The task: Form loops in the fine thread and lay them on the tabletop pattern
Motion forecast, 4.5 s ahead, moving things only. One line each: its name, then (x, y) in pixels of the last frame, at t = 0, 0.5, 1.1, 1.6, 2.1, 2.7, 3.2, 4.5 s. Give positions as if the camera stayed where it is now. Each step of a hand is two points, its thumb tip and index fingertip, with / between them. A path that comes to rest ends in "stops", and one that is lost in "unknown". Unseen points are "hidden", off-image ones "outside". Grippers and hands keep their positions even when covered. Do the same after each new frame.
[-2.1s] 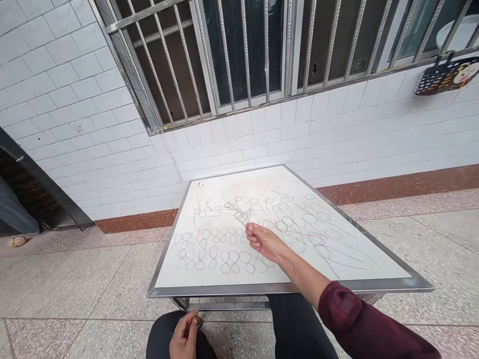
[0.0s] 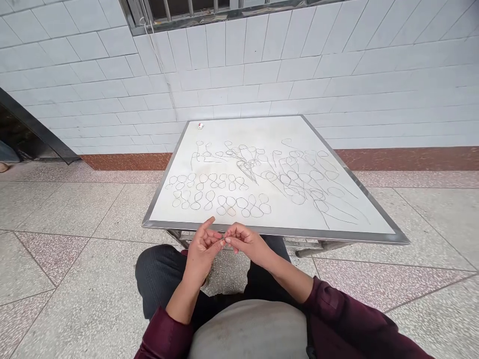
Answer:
thin wire loop: (225, 240) (224, 238) (223, 237) (223, 238) (207, 255) (216, 249) (219, 247) (222, 257)
left hand: (225, 241)/(215, 219) (224, 238)/(212, 221) (223, 237)/(209, 220) (221, 238)/(211, 221) (204, 233)/(194, 221) (203, 239)/(192, 223) (210, 242)/(199, 223) (224, 256)/(212, 229)
right hand: (226, 239)/(226, 239) (225, 234)/(227, 238) (225, 234)/(227, 235) (226, 233)/(226, 236) (209, 266)/(209, 265) (224, 251)/(224, 255) (227, 238)/(224, 241) (224, 256)/(227, 258)

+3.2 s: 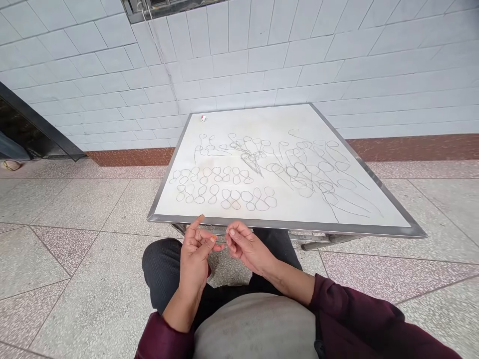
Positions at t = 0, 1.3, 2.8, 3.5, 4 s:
thin wire loop: (223, 240) (226, 251) (226, 246) stops
left hand: (214, 236)/(203, 217) (228, 250)/(216, 222) (223, 243)/(215, 228) stops
right hand: (231, 231)/(228, 234) (228, 249)/(231, 251) (227, 239)/(229, 243) (227, 240)/(229, 243) (232, 237)/(230, 239)

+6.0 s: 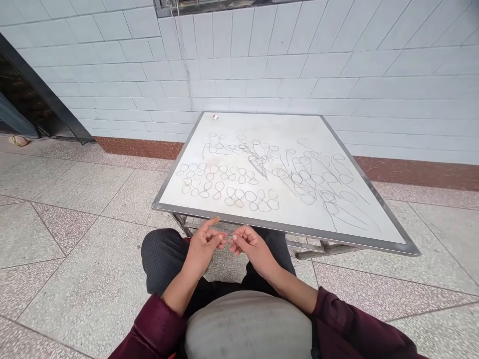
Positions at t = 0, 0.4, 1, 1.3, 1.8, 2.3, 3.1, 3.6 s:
left hand: (226, 234)/(220, 219) (223, 237)/(216, 222) (220, 236)/(215, 224) (219, 235)/(215, 224) (219, 236)/(213, 225) (219, 236)/(212, 227) (224, 243)/(215, 227) (226, 244)/(219, 228)
right hand: (233, 235)/(234, 238) (233, 232)/(235, 236) (229, 237)/(229, 238) (227, 238)/(228, 239) (227, 238)/(228, 239) (224, 243)/(226, 245) (227, 237)/(223, 236) (230, 231)/(224, 234)

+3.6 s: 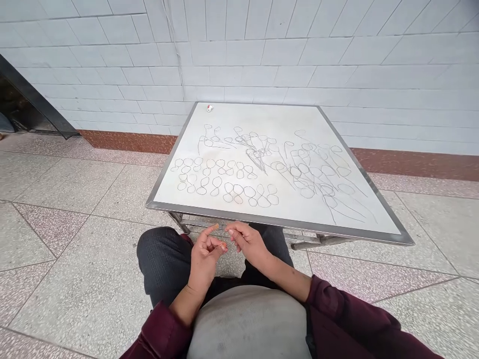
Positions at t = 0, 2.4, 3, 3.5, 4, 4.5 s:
thin wire loop: (225, 239) hidden (167, 185) (164, 180) stops
right hand: (229, 229)/(223, 232) (247, 253)/(245, 256) stops

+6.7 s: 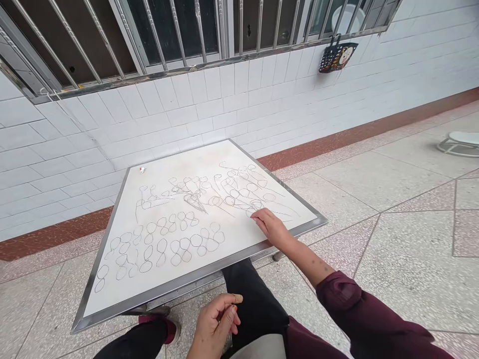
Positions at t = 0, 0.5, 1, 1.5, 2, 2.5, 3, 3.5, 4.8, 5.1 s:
thin wire loop: (249, 212) (248, 225) (250, 227) (244, 235) (246, 235) (243, 223) (244, 223) (243, 228) (242, 240) (237, 235)
left hand: (236, 306)/(243, 301) (230, 297)/(234, 291) (248, 242)/(237, 229) (242, 237)/(237, 227) (240, 235)/(236, 225) (237, 229)/(229, 214) (225, 226)/(227, 213) (234, 229)/(232, 218) (239, 244)/(230, 222) (229, 244)/(221, 227)
right hand: (256, 220)/(251, 220) (257, 226)/(254, 222) (258, 227)/(259, 220) (251, 239)/(252, 230) (253, 234)/(252, 232) (256, 229)/(251, 226) (255, 223)/(251, 218) (250, 234)/(254, 223) (245, 236)/(241, 234) (249, 232)/(246, 236)

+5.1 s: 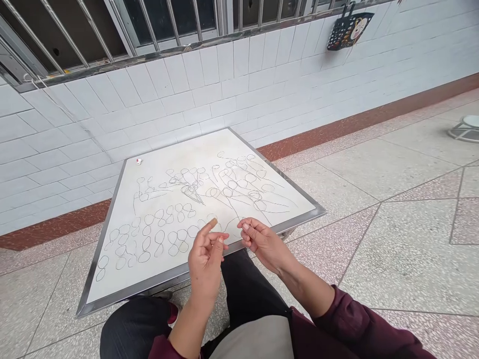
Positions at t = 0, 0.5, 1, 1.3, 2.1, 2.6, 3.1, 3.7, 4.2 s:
thin wire loop: (231, 227) (231, 237) (228, 255) (227, 257) (230, 266) (230, 262) (237, 273) (214, 270) (211, 282)
left hand: (223, 237)/(215, 219) (225, 245)/(229, 234) (225, 252)/(230, 243) (223, 254)/(229, 241) (222, 255)/(230, 249) (221, 258)/(229, 250) (228, 264)/(229, 246) (203, 266)/(199, 247) (201, 280)/(190, 250)
right hand: (243, 224)/(240, 228) (240, 237)/(239, 236) (229, 255)/(230, 252) (229, 257)/(230, 252) (236, 249)/(227, 241) (239, 240)/(234, 242) (245, 232)/(239, 232) (244, 211)/(247, 205) (205, 264)/(203, 265)

